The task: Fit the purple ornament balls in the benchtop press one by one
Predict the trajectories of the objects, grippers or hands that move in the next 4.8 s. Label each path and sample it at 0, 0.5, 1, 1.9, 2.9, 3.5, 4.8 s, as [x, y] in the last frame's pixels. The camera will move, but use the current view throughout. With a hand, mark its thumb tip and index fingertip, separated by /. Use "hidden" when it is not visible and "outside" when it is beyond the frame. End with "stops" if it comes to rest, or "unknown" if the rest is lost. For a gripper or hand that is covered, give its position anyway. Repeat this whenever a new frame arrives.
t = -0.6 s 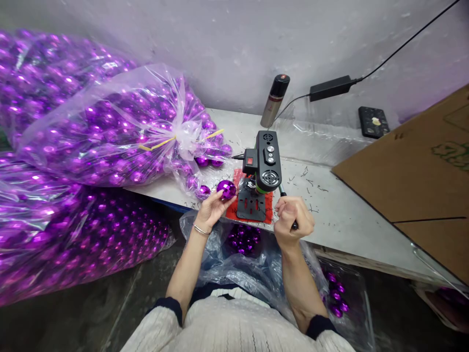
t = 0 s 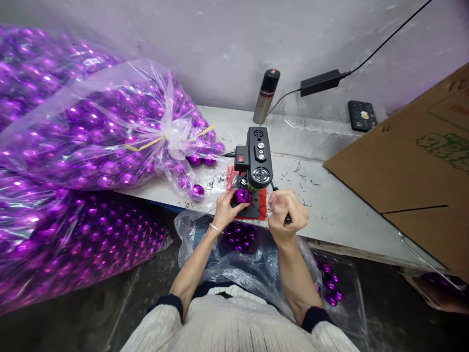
purple ornament ball: [243, 198] [248, 197] [248, 198] [246, 207] hidden hidden hidden
purple ornament ball: hidden hidden hidden hidden [219, 174] [239, 194] [248, 198]
black press lever handle: [286, 216] [284, 219] [272, 224] [287, 217] [280, 221] [285, 217] [272, 224]
left hand: [247, 204]/[239, 189] [253, 205]/[246, 188] [254, 206]/[246, 188] [250, 216]/[246, 199] [226, 177]/[220, 165] [245, 198]/[234, 188] [253, 205]/[244, 190]
right hand: [277, 198]/[268, 210] [275, 204]/[266, 214] [267, 219]/[260, 220] [278, 201]/[270, 213] [272, 206]/[267, 217] [277, 200]/[269, 213] [268, 220]/[261, 221]

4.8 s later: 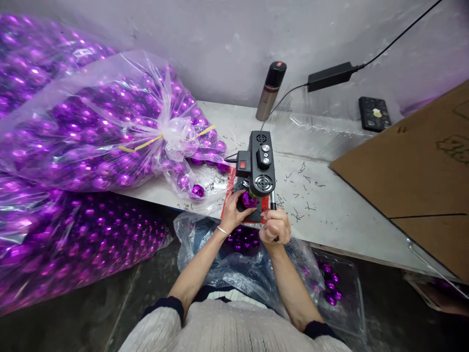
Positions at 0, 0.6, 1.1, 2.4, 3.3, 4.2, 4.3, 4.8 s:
purple ornament ball: [249, 199] [251, 199] [251, 239] hidden hidden hidden hidden hidden
purple ornament ball: [222, 167] [222, 167] [222, 167] [239, 196] [249, 199] stops
black press lever handle: [275, 231] [271, 231] [287, 229] [292, 226] [284, 231] [274, 231] [271, 231] [291, 227]
left hand: [255, 207]/[245, 191] [256, 208]/[246, 191] [255, 251]/[247, 215] [246, 201]/[236, 188] [255, 209]/[248, 189] stops
right hand: [271, 227]/[262, 227] [268, 227]/[260, 227] [282, 211]/[271, 223] [284, 204]/[273, 219] [275, 215]/[268, 224] [270, 227]/[262, 226] [267, 226]/[259, 226] [283, 208]/[272, 221]

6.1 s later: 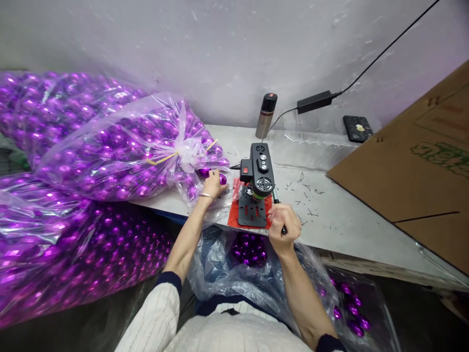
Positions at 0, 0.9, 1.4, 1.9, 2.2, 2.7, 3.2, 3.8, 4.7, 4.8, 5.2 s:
purple ornament ball: [221, 179] [233, 194] [231, 201] [248, 205] [253, 207] [253, 207] [254, 207] [253, 208] hidden hidden hidden
purple ornament ball: [206, 200] [206, 200] [206, 200] [206, 200] [206, 200] [206, 200] [206, 200] [206, 200] [209, 194] [207, 189] [228, 203]
black press lever handle: [283, 227] [283, 227] [284, 227] [288, 224] [287, 225] [279, 231] [278, 232] [291, 219] [285, 227] stops
left hand: [226, 187]/[220, 172] [237, 198]/[236, 185] [228, 199]/[229, 195] [254, 212]/[247, 198] [259, 214]/[252, 197] [259, 215]/[251, 198] [259, 214]/[251, 199] [257, 218]/[250, 200] [216, 198]/[212, 187] [215, 191]/[206, 179] [222, 196]/[228, 200]
right hand: [276, 212]/[269, 223] [277, 212]/[269, 223] [276, 212]/[269, 223] [279, 209]/[270, 219] [278, 210]/[270, 219] [274, 223]/[267, 226] [274, 226]/[265, 227] [283, 204]/[274, 216] [277, 213]/[271, 224] stops

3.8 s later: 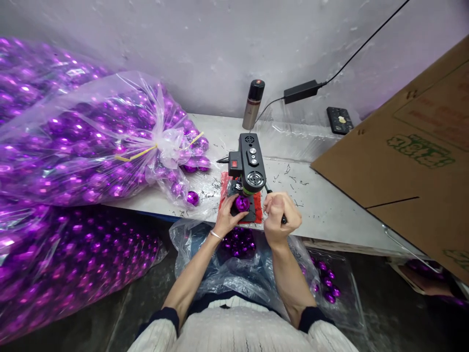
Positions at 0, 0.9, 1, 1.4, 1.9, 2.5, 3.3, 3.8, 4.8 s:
purple ornament ball: [192, 198] [195, 192] [193, 188] [216, 201] [232, 200] [243, 201] [243, 201] [243, 201] [244, 238]
black press lever handle: [282, 216] [275, 224] [275, 224] [275, 224] [282, 216] [281, 220] [269, 228] [268, 228] [278, 222]
left hand: [247, 213]/[239, 195] [203, 194]/[199, 183] [202, 188]/[192, 175] [210, 193]/[217, 196] [233, 200]/[226, 195] [248, 208]/[241, 193] [248, 210]/[240, 193] [248, 210]/[240, 193] [253, 255]/[243, 222]
right hand: [274, 202]/[265, 214] [267, 209]/[261, 221] [267, 210]/[261, 220] [267, 209]/[261, 220] [274, 200]/[265, 213] [271, 203]/[264, 216] [264, 220]/[257, 224] [265, 223]/[257, 225] [270, 207]/[263, 219]

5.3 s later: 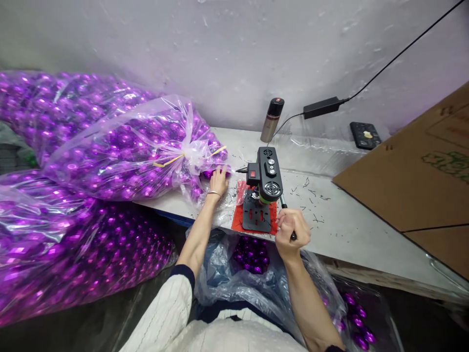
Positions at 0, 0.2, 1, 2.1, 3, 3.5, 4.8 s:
purple ornament ball: [224, 173] [226, 173] [247, 205] [258, 209] [258, 211] hidden hidden
purple ornament ball: [207, 173] [207, 173] [207, 173] [207, 173] [207, 173] [207, 173] [252, 208]
left hand: [224, 180]/[226, 168] [229, 177]/[226, 166] [250, 205]/[245, 199] [262, 218]/[256, 203] [263, 217]/[256, 202] [256, 232]/[247, 208] [258, 214]/[248, 201]
right hand: [284, 216]/[278, 228] [284, 216]/[277, 229] [285, 216]/[276, 226] [280, 229]/[272, 231] [289, 212]/[280, 222] stops

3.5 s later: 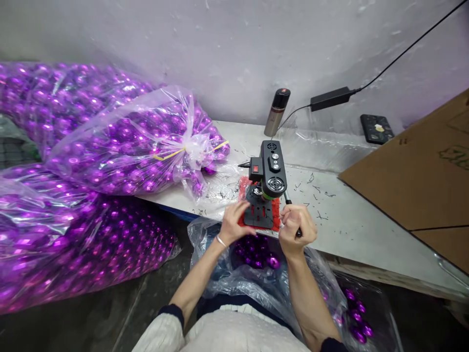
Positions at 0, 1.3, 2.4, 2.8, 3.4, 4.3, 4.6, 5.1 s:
purple ornament ball: [210, 169] [254, 203] [260, 206] [260, 206] [266, 235] hidden hidden hidden
purple ornament ball: hidden hidden hidden hidden hidden hidden [228, 172] [238, 178]
purple ornament ball: hidden hidden hidden hidden hidden hidden [207, 172] [216, 181]
black press lever handle: [298, 229] [299, 228] [286, 234] [282, 234] [297, 231] [294, 232] stops
left hand: [258, 228]/[249, 204] [260, 210]/[250, 197] [266, 214]/[257, 198] [266, 214]/[257, 198] [264, 260]/[259, 222] [222, 161]/[211, 155] [229, 180]/[225, 168] [247, 179]/[238, 182]
right hand: [289, 212]/[281, 224] [291, 211]/[282, 223] [282, 229]/[274, 229] [279, 228]/[271, 229] [289, 215]/[281, 225] stops

